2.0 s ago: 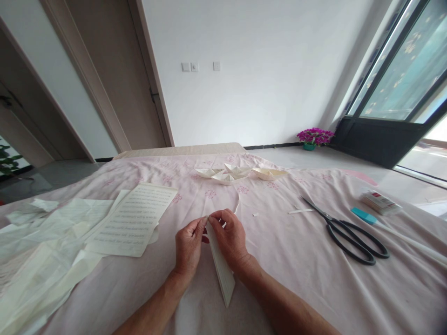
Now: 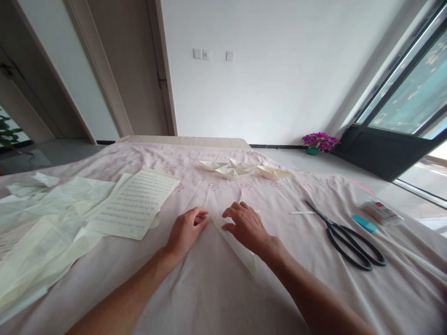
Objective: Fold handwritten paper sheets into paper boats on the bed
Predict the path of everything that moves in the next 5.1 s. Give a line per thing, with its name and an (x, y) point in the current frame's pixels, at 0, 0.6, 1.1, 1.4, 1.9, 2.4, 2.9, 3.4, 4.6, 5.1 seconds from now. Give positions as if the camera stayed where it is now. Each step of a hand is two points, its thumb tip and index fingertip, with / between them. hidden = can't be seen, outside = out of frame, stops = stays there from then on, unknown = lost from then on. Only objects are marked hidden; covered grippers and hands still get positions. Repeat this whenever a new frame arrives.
folded cream handwritten paper: (235, 245) (234, 251) (231, 248) (230, 248) (231, 250) (230, 251) (232, 253) stops
right hand: (226, 227)/(225, 219) (221, 227)/(221, 225) (222, 225)/(215, 216) (223, 226)/(214, 220) (219, 224)/(213, 219) (219, 225)/(212, 220) (217, 225)/(213, 221) (217, 222)/(216, 224) (217, 220)/(220, 222) (222, 226)/(222, 224)

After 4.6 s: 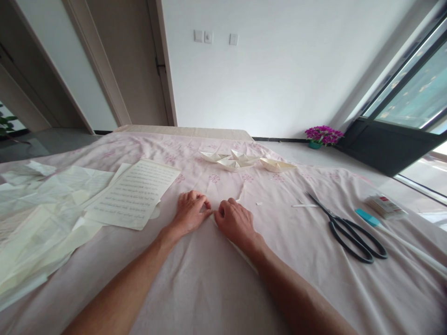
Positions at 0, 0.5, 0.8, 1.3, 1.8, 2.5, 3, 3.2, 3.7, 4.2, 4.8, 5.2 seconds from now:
folded cream handwritten paper: (235, 247) (237, 244) (238, 244) (230, 226) (222, 210) (224, 213) (221, 192) (220, 192) (221, 192) (221, 192) (222, 194) (226, 209)
left hand: (212, 211)/(208, 208) (213, 217)/(207, 212) (216, 216)/(209, 215) (220, 203)/(221, 205) (216, 196)/(220, 192) (219, 198)/(223, 191) (218, 198)/(220, 189) (219, 198)/(220, 189) (221, 202)/(220, 191) (219, 201)/(217, 189) (221, 203)/(223, 193) (224, 202)/(223, 200)
right hand: (219, 211)/(222, 213) (224, 217)/(224, 216) (223, 215)/(223, 212) (226, 200)/(224, 203) (229, 193)/(225, 192) (228, 195)/(225, 189) (230, 194)/(226, 192) (230, 194)/(226, 192) (230, 193)/(226, 192) (227, 192)/(227, 196) (228, 192)/(228, 197) (223, 194)/(226, 189)

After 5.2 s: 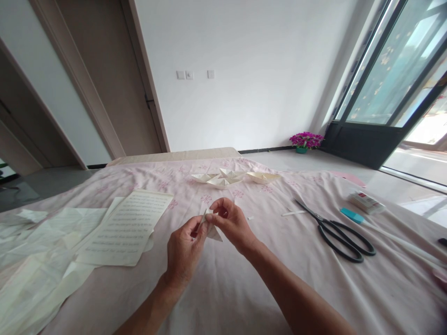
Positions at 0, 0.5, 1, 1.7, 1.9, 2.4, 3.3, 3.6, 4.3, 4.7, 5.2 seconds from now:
folded cream handwritten paper: (212, 230) (212, 236) (213, 245) (214, 238) (215, 238) (216, 239) (217, 216) (220, 216) stops
left hand: (210, 224)/(210, 221) (212, 223)/(210, 233) (217, 230)/(213, 238) (207, 238)/(207, 242) (202, 249)/(207, 242) (199, 245)/(202, 245) (199, 241)/(204, 224) (198, 240)/(206, 223) (200, 240)/(206, 223) stops
right hand: (208, 216)/(211, 211) (209, 217)/(209, 221) (211, 215)/(211, 226) (225, 207)/(224, 215) (225, 209)/(229, 218) (230, 212)/(232, 219) (220, 227)/(217, 208) (224, 232)/(225, 200) (223, 230)/(225, 200) (224, 228)/(219, 209) (224, 226)/(225, 202)

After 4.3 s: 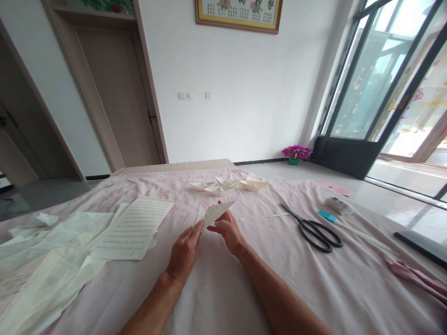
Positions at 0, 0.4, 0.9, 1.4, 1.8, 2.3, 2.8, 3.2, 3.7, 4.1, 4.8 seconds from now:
folded cream handwritten paper: (216, 212) (215, 212) (216, 212) (215, 212) (215, 212) (214, 209) (216, 213) (213, 220) (214, 218) (216, 225) (210, 235)
left hand: (198, 235)/(204, 220) (201, 235)/(206, 221) (200, 236)/(206, 222) (200, 235)/(206, 223) (200, 235)/(206, 222) (201, 237)/(209, 224) (202, 238)/(210, 224) (212, 232)/(207, 210) (208, 219)/(210, 213) (209, 222)/(213, 212) (195, 234)/(209, 223)
right hand: (218, 225)/(219, 202) (218, 222)/(215, 208) (218, 221)/(219, 203) (218, 221)/(217, 203) (218, 221)/(217, 204) (218, 220)/(222, 197) (219, 221)/(223, 197) (217, 217)/(216, 201) (218, 221)/(211, 221) (220, 216)/(219, 222) (221, 232)/(210, 220)

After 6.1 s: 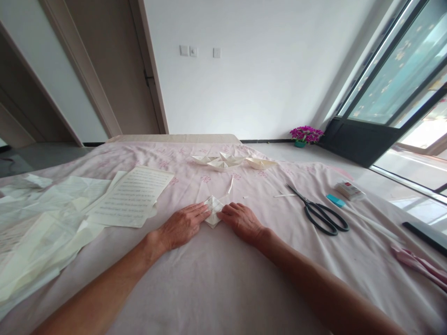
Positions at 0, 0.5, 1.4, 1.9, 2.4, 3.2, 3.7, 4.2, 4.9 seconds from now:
left hand: (196, 222)/(212, 213) (217, 217)/(215, 204) (222, 226)/(217, 204) (198, 211)/(210, 205) (209, 219)/(213, 205) (211, 213)/(211, 205) (207, 216)/(215, 203) (195, 223)/(204, 213) (194, 222)/(200, 219)
right hand: (223, 221)/(222, 220) (226, 219)/(220, 220) (216, 195)/(207, 192) (226, 214)/(225, 215) (220, 210)/(217, 202) (223, 213)/(223, 199) (221, 209)/(214, 198) (223, 220)/(220, 220) (223, 217)/(220, 216)

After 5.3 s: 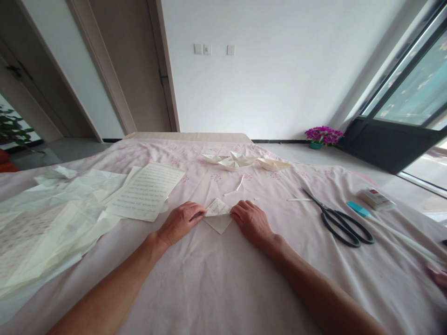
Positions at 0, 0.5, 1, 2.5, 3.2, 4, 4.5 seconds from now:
left hand: (202, 217)/(207, 214) (202, 215)/(203, 216) (204, 213)/(202, 215) (202, 211)/(202, 213) (206, 219)/(223, 209) (211, 235)/(220, 213) (216, 214)/(218, 211)
right hand: (232, 214)/(233, 216) (232, 214)/(234, 216) (232, 209)/(236, 214) (230, 208)/(235, 210) (231, 208)/(237, 209) (241, 206)/(240, 206) (236, 212)/(237, 208)

